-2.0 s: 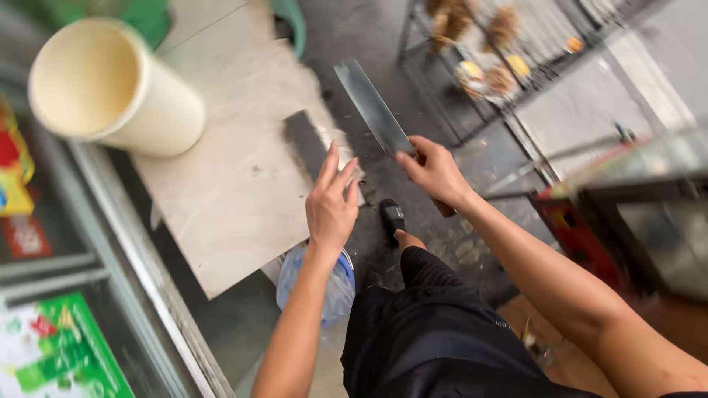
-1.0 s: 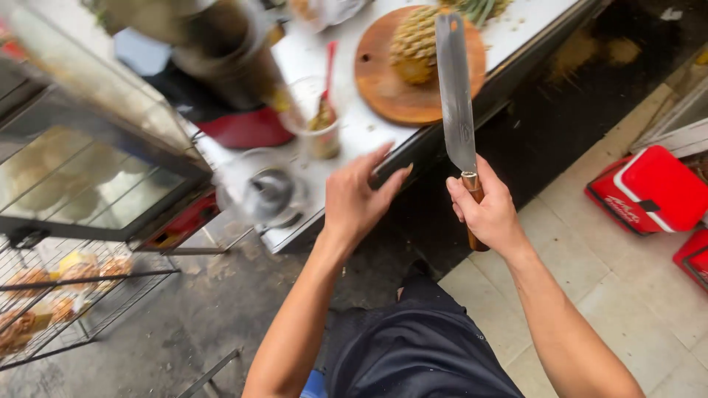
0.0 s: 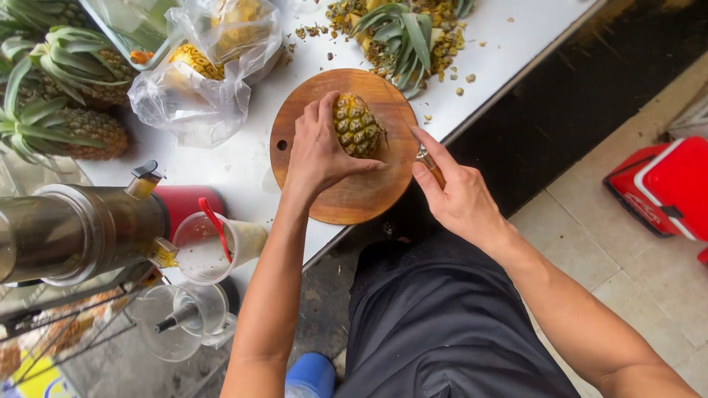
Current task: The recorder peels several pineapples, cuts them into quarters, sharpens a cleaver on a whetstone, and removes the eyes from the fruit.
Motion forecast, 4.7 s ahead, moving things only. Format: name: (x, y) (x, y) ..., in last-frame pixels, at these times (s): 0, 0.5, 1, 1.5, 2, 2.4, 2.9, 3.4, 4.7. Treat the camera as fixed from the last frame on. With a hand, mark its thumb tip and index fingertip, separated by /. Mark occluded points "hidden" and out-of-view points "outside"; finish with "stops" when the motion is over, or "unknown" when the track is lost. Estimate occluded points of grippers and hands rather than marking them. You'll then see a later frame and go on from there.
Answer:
long knife with wooden handle: (407, 130) (357, 120) (350, 119) (345, 110) (367, 130) (362, 129) (369, 134) (351, 121) (392, 80)
pineapple without crown: (350, 126) (352, 119) (346, 123) (342, 118) (340, 117) (340, 119) (340, 121) (339, 120) (337, 144)
left hand: (372, 166)/(335, 92) (372, 159)/(314, 109) (366, 158)/(315, 111) (361, 160)/(314, 109) (362, 160)/(311, 111) (362, 162)/(312, 113) (359, 162)/(308, 115) (357, 160)/(305, 115) (334, 194)/(330, 126)
right hand: (415, 169)/(418, 128) (415, 166)/(404, 139) (404, 163)/(395, 138) (398, 154)/(389, 134) (426, 173)/(413, 151) (423, 173)/(411, 151) (417, 170)/(407, 147) (402, 161)/(395, 138) (428, 120)/(420, 121)

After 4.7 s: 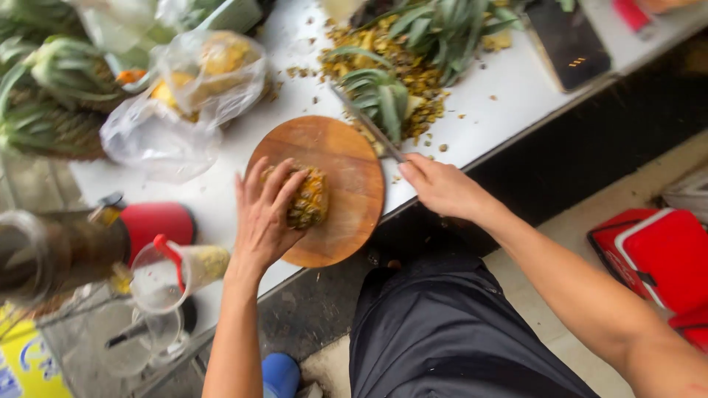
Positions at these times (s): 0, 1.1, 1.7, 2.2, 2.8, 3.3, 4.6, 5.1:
long knife with wooden handle: (371, 126) (374, 160) (378, 164) (334, 184) (338, 185) (329, 178) (327, 173) (337, 179)
pineapple without crown: (299, 198) (277, 167) (308, 177) (306, 195) (301, 185) (298, 190) (307, 188) (305, 187)
left hand: (302, 232)/(300, 171) (288, 168)/(224, 114) (332, 185)/(275, 132) (329, 201)/(279, 167) (327, 202)/(276, 165) (314, 208)/(274, 165) (328, 184)/(279, 165) (328, 187)/(280, 166)
right hand: (400, 172)/(397, 167) (401, 218)/(397, 192) (414, 221)/(409, 184) (387, 231)/(379, 202) (381, 226)/(376, 194) (377, 219)/(371, 192) (379, 221)/(374, 188) (381, 219)/(376, 184)

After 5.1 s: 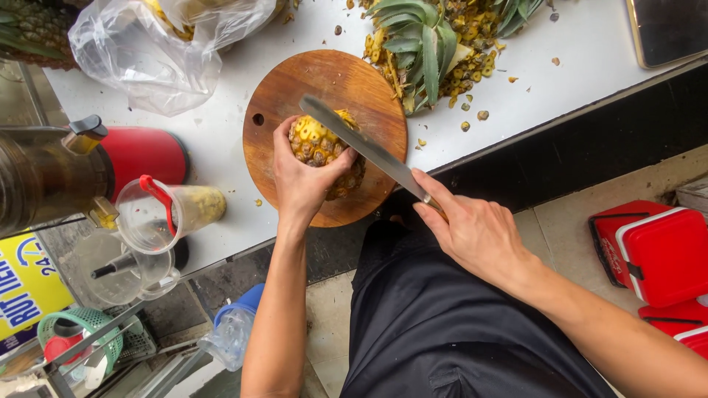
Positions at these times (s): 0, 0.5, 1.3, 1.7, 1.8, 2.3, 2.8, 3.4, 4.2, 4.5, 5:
long knife with wooden handle: (367, 149) (347, 131) (342, 126) (387, 92) (401, 81) (365, 143) (354, 135) (350, 135) (339, 142) (364, 157) (359, 133)
pineapple without crown: (325, 151) (318, 155) (314, 160) (262, 155) (260, 158) (323, 144) (321, 144) (308, 155) (311, 162) (308, 163) (284, 146)
left hand: (353, 155)/(297, 120) (342, 165)/(299, 120) (316, 166)/(297, 117) (218, 142)/(234, 132) (259, 146)/(242, 130) (350, 144)/(290, 118) (348, 150)/(291, 120) (324, 163)/(282, 125) (316, 173)/(283, 126) (311, 175)/(284, 126) (255, 155)/(245, 120)
right hand: (413, 203)/(412, 161) (402, 191)/(399, 153) (391, 182)/(384, 160) (420, 158)/(417, 147) (433, 147)/(430, 132) (417, 207)/(415, 165) (407, 198)/(405, 157) (399, 187)/(393, 155) (395, 196)/(390, 161) (406, 204)/(396, 171) (401, 168)/(399, 157)

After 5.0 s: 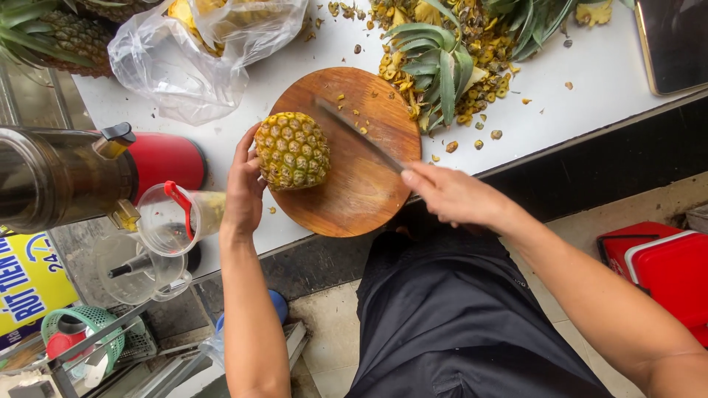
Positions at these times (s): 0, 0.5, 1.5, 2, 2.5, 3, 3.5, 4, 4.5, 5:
long knife with wooden handle: (365, 142) (375, 131) (335, 134) (354, 148) (378, 146) (361, 155) (372, 166) (359, 160) (344, 143) (396, 115)
pineapple without crown: (292, 151) (335, 147) (320, 153) (315, 165) (309, 191) (331, 159) (328, 164) (319, 168) (316, 174) (309, 162)
left hand: (264, 159)/(255, 125) (346, 154)/(302, 118) (348, 168)/(293, 124) (336, 177)/(287, 133) (317, 193)/(250, 171) (362, 179)/(299, 127) (357, 184)/(295, 132) (341, 191)/(288, 134) (328, 202)/(280, 134) (333, 163)/(274, 128)
right hand: (405, 176)/(402, 166) (420, 190)/(418, 160) (393, 198)/(391, 160) (398, 197)/(394, 168) (422, 200)/(420, 175) (417, 221)/(414, 181) (417, 220)/(414, 181) (409, 213)/(403, 178) (391, 189)/(387, 171) (435, 168)/(432, 146)

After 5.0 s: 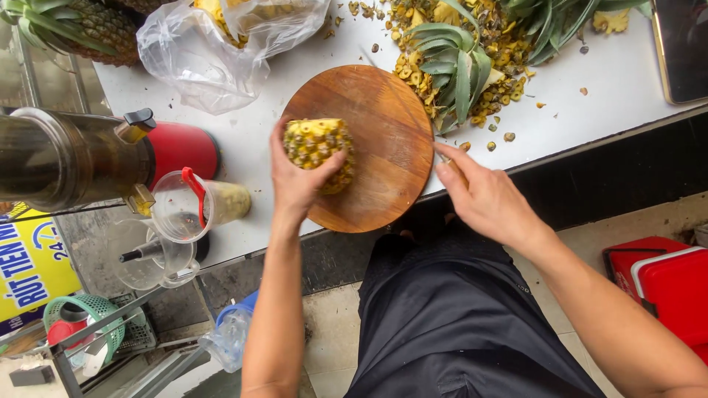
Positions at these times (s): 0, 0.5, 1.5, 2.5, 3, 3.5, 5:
long knife with wooden handle: (407, 111) (384, 145) (375, 146) (374, 131) (377, 128) (359, 121) (384, 126)
pineapple without crown: (319, 154) (347, 144) (333, 156) (347, 139) stops
left hand: (342, 155)/(286, 119) (373, 155)/(315, 117) (342, 174)/(308, 122) (373, 142)/(323, 113) (373, 154)/(325, 115) (364, 161)/(321, 118) (365, 150)/(313, 116)
right hand: (442, 164)/(440, 144) (427, 208)/(428, 168) (418, 195)/(413, 163) (424, 197)/(424, 158) (426, 192)/(425, 154) (412, 187)/(412, 147) (424, 183)/(426, 155)

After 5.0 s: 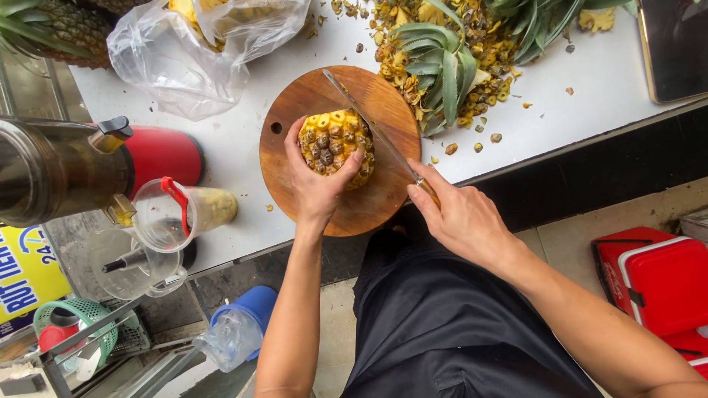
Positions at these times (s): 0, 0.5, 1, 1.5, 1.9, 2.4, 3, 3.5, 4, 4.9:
long knife with wooden handle: (376, 130) (375, 147) (358, 124) (370, 145) (369, 150) (404, 118) (400, 127) (383, 122) (367, 142) (391, 151)
pineapple without crown: (335, 147) (341, 144) (337, 152) (328, 156) (325, 162) (326, 161) (338, 117) (340, 129) (338, 139) (340, 142)
left hand: (356, 155)/(303, 120) (370, 163)/(315, 117) (361, 168)/(309, 121) (340, 176)/(299, 125) (325, 180)/(295, 124) (341, 182)/(322, 106) (364, 132)/(300, 88) (363, 137)/(311, 103) (356, 134)/(320, 111) (358, 141)/(320, 113)
right hand: (417, 189)/(419, 160) (422, 210)/(423, 166) (410, 191)/(410, 151) (415, 200)/(409, 166) (407, 183)/(402, 176) (438, 170)/(436, 153) (436, 182)/(437, 160) (427, 193)/(427, 154) (417, 211)/(417, 171) (429, 203)/(422, 170)

